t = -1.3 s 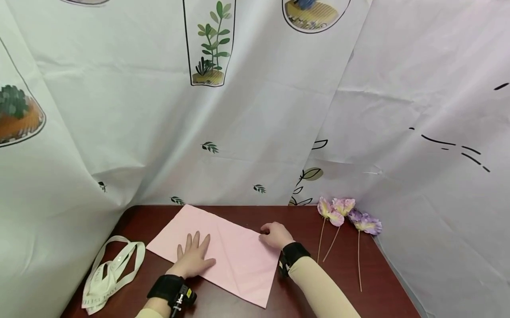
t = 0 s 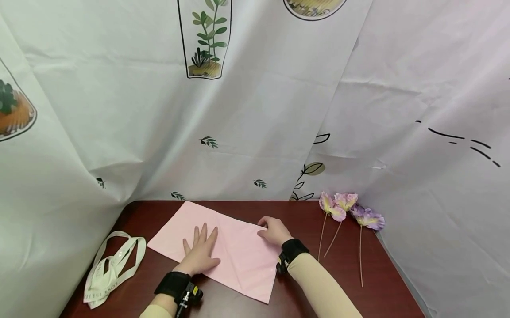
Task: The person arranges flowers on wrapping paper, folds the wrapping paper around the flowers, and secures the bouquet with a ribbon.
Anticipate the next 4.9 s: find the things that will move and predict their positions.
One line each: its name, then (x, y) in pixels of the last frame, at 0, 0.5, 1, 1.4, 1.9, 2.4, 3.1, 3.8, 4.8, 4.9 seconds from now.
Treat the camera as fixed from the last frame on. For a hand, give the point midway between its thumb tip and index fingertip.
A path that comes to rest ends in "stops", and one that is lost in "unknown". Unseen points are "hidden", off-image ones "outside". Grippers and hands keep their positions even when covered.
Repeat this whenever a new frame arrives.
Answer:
pink and blue wrapping paper: (224, 247) (224, 247) (224, 247) (227, 254) (227, 255) (228, 255) (233, 247) (239, 245) (248, 221) (247, 220)
left hand: (217, 247) (241, 236) (244, 234) (243, 233) (242, 234) (242, 235) (232, 238) (228, 239) (236, 233) (233, 235)
right hand: (259, 231) (261, 237) (262, 239) (262, 232) (263, 233) (262, 238) (278, 233) (284, 233) (305, 226) (307, 227)

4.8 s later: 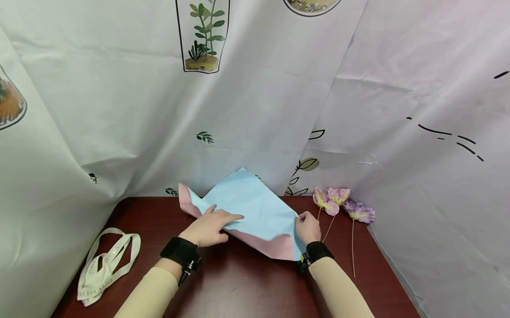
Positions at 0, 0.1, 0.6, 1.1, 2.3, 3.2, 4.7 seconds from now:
pink and blue wrapping paper: (245, 216) (244, 216) (240, 219) (240, 221) (238, 234) stops
left hand: (233, 228) (229, 231) (218, 244) unknown
right hand: (300, 221) (302, 221) (299, 217) (272, 225) (258, 239) (263, 234) (328, 214)

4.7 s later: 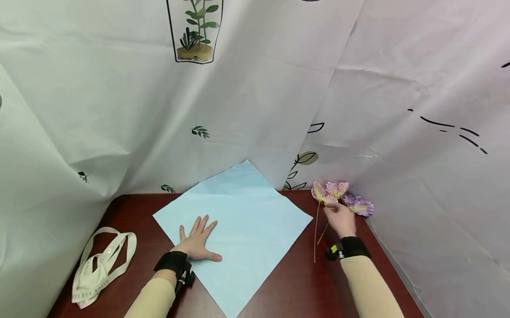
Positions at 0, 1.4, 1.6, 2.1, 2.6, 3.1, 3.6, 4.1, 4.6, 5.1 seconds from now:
purple artificial flower: (358, 209) (354, 210) (356, 208) (335, 182) (250, 188) (249, 192) (250, 194) (251, 194) (245, 195) (250, 194)
right hand: (327, 209) (351, 233) (353, 229) (323, 211) (253, 218) (248, 217) (250, 217) (249, 217) (249, 215) (252, 213)

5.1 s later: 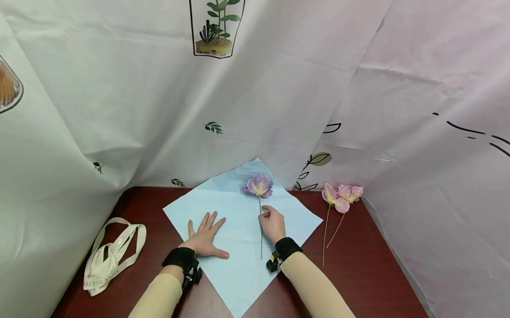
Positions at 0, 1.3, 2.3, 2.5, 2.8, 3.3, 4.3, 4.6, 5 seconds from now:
pink artificial flower: (351, 195) (351, 195) (351, 195) (351, 195) (350, 196) (353, 199) (360, 198) (362, 195) (357, 182)
right hand: (262, 212) (257, 214) (343, 219) (350, 225) (344, 225) (346, 227) (354, 227) (354, 224) (343, 215)

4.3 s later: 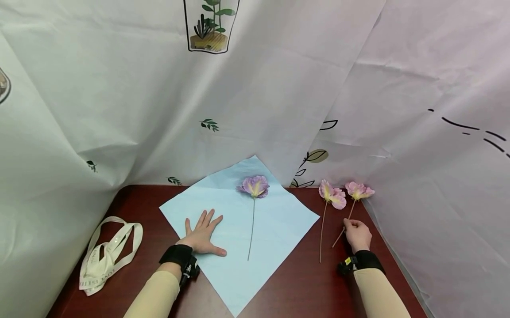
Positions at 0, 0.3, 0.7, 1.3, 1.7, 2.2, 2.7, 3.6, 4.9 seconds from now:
pink artificial flower: (357, 195) (359, 192) (354, 179) (308, 174) (253, 185) (237, 184) (239, 188) (234, 191) (244, 185)
right hand: (351, 224) (351, 221) (340, 211) (296, 213) (251, 228) (240, 226) (242, 225) (243, 224) (246, 223)

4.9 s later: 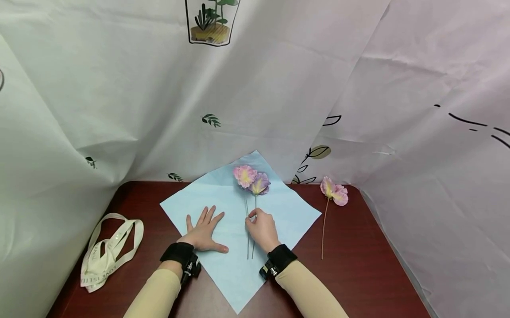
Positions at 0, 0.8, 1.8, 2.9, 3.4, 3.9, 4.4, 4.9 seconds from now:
pink artificial flower: (245, 182) (243, 188) (241, 192) stops
right hand: (248, 220) (248, 222) (254, 226) (246, 225) (246, 224) (264, 221) (274, 224) (291, 222)

